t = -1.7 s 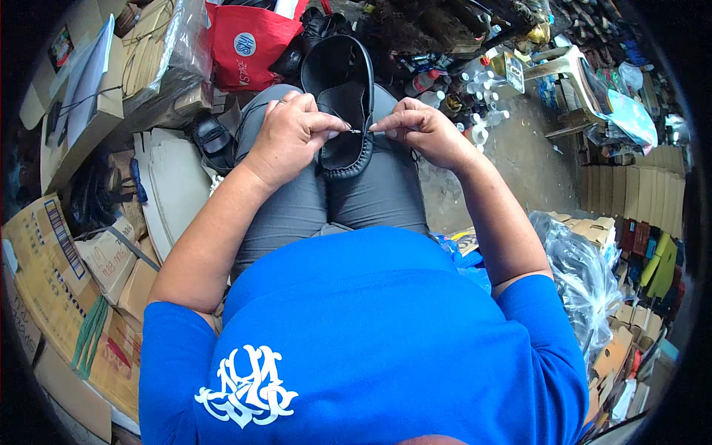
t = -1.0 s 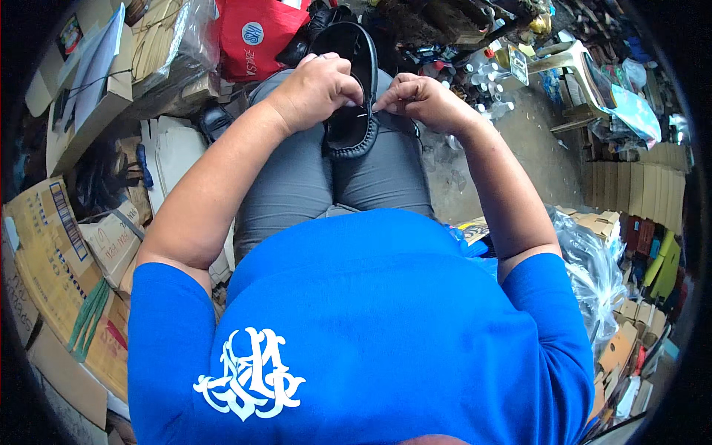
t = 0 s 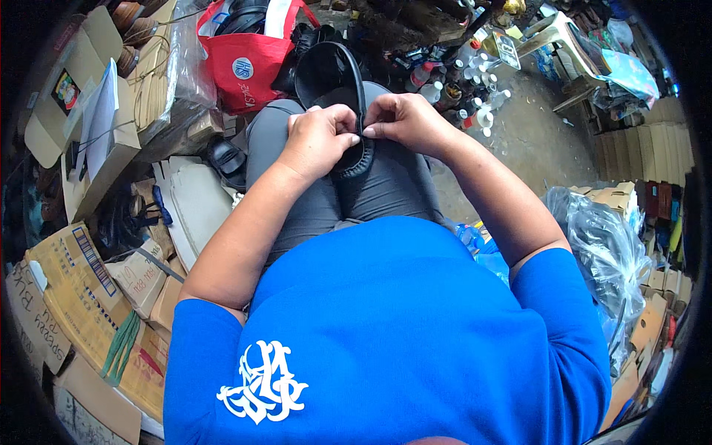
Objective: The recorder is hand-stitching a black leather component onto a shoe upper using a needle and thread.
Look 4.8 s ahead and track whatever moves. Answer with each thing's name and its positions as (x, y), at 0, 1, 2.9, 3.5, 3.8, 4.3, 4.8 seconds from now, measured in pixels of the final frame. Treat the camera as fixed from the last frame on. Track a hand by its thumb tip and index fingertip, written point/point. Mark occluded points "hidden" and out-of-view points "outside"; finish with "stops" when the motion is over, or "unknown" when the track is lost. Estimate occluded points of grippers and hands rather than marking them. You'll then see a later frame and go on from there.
sewing needle: hidden hidden (376, 122) (369, 130) (367, 133) stops
black thread: (349, 110) (385, 117) (387, 125) hidden hidden hidden hidden
left hand: (351, 137)/(347, 127) (347, 134)/(345, 131) (357, 130)/(349, 118) (357, 131)/(355, 124) (352, 136)/(361, 127) stops
right hand: (369, 134)/(367, 125) (396, 101)/(397, 92) (394, 117)/(383, 113) (390, 131)/(375, 126) (393, 138)/(373, 131) (385, 139)/(381, 138) (396, 139)/(378, 135)

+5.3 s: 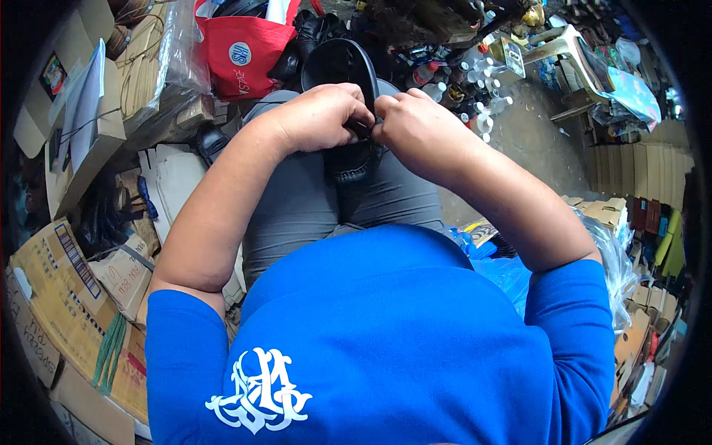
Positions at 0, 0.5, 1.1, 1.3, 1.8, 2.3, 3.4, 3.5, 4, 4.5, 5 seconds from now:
black thread: hidden (359, 107) (377, 132) (376, 133) (379, 135) (391, 142) hidden hidden (349, 137) (375, 136) (370, 135)
left hand: (352, 135)/(368, 123) (347, 125)/(353, 93) (274, 60)/(301, 82) (278, 62)/(283, 94) (236, 114)/(236, 102) (356, 190)/(363, 157) (341, 148)/(337, 133) (335, 153)/(329, 142) (320, 138)/(290, 143) (265, 99)/(266, 77) (241, 96)/(247, 72)
right hand: (391, 141)/(387, 139) (378, 139)/(385, 132) (431, 138)/(434, 143) (427, 156)/(439, 167) (448, 152)/(432, 161) (482, 127)/(471, 125) (387, 142)/(387, 131) (383, 147)/(391, 134) (386, 142)/(409, 152) (462, 116)/(454, 115) (402, 121)/(390, 109)

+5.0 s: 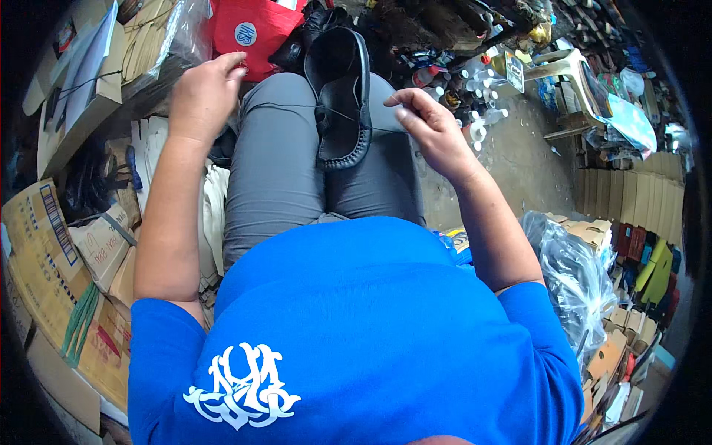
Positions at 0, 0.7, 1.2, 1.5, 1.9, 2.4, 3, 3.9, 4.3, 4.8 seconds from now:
left hand: (237, 74)/(246, 51) (340, 126)/(333, 117) (345, 125)/(351, 114) (344, 130)/(344, 122) (342, 131)/(341, 125) (354, 123)/(352, 116) (356, 122)/(353, 117) (346, 130)/(363, 122) (342, 125)/(355, 111) (343, 123)/(351, 114)
right hand: (395, 113)/(384, 101) (380, 117)/(382, 108) (369, 126)/(360, 106) (362, 124)/(369, 113) (369, 119)/(373, 115) (389, 124)/(381, 116) (379, 129)/(375, 121) (389, 140)/(371, 132) (372, 132)/(372, 125) (382, 119)/(379, 120)

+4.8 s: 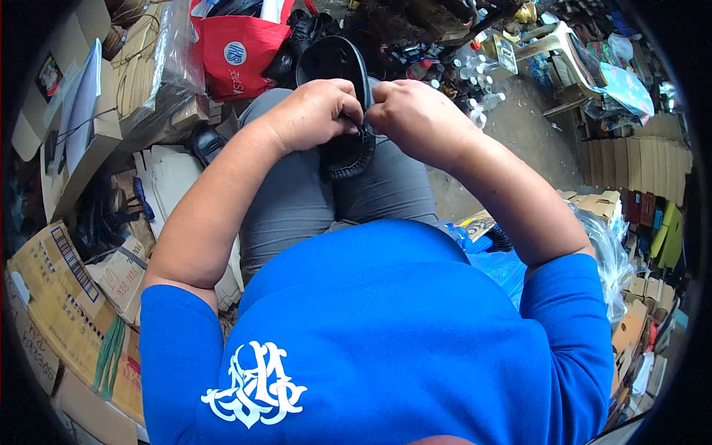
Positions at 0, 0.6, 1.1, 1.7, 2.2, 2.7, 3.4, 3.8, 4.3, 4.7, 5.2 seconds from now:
black thread: hidden (385, 140) hidden hidden hidden hidden (348, 91) (373, 124) (385, 130) (371, 128) (391, 134)
left hand: (348, 131)/(355, 121) (360, 130)/(363, 120) (355, 132)/(365, 123) (358, 132)/(369, 123) (354, 137)/(373, 126) (344, 134)/(364, 120) (301, 87)/(304, 77) (211, 135)/(197, 103) (292, 64)/(318, 98) (240, 111)/(239, 116) (361, 174)/(352, 143)
right hand: (385, 124)/(383, 125) (402, 132)/(395, 126) (395, 131)/(387, 124) (386, 136)/(383, 127) (393, 142)/(382, 136) (380, 133)/(382, 132) (385, 131)/(386, 123) (550, 105)/(524, 79) (417, 146)/(422, 159) (448, 133)/(432, 143) (355, 113)/(356, 77)

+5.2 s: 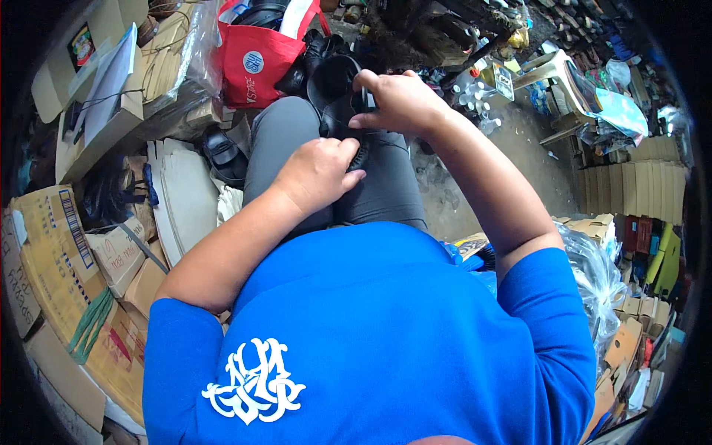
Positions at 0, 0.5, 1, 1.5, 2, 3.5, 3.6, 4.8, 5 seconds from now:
sewing needle: hidden hidden hidden hidden hidden hidden (410, 155) (389, 132) (389, 132)
black thread: (387, 142) hidden hidden hidden (382, 148) (343, 132) (362, 137) (388, 155) hidden
left hand: (357, 177)/(351, 148) (345, 164)/(349, 145) (257, 78)/(241, 85) (366, 134)/(363, 105) (349, 129)/(342, 100) unknown
right hand: (356, 121)/(359, 91) (350, 134)/(364, 123) (362, 139)/(374, 129) (371, 149)/(382, 150) (408, 137)/(403, 139) (414, 111)/(405, 126) (421, 130)/(414, 137) (389, 139)/(385, 134) (391, 136)/(385, 132)

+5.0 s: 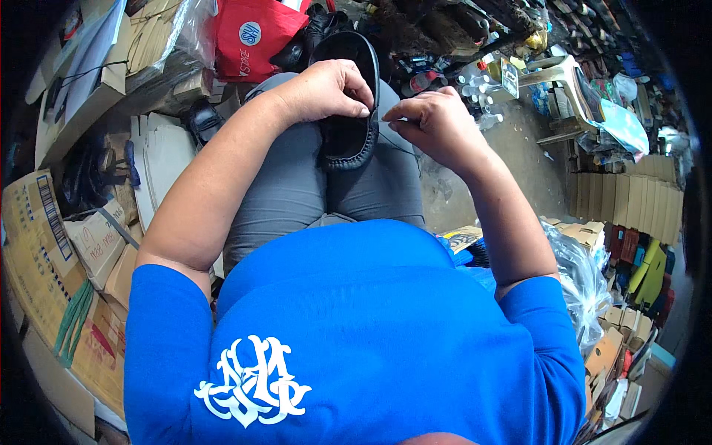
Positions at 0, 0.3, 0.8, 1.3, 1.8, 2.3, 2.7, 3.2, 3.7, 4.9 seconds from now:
sewing needle: (395, 120) (382, 120) (386, 120) (395, 122) (390, 126) (379, 114) (379, 120) (373, 120) (341, 117) (356, 121)
black thread: hidden hidden hidden hidden (387, 140) (400, 129) (409, 120) (363, 101) (357, 119) (347, 113)
left hand: (363, 116)/(366, 108) (362, 118)/(365, 110) (362, 117)/(366, 110) (360, 118)/(367, 112) (357, 116)/(368, 111) (362, 117)/(368, 111) (359, 121)/(369, 110) (352, 100)/(362, 87) (317, 127)/(330, 119) (321, 122)/(341, 115)
right hand: (397, 126)/(390, 121) (397, 128)/(388, 121) (401, 127)/(389, 117) (399, 131)/(391, 121) (398, 136)/(391, 125) (396, 125)/(383, 118) (394, 124)/(383, 118) (382, 129)/(378, 119) (393, 137)/(380, 127) (398, 127)/(379, 121)

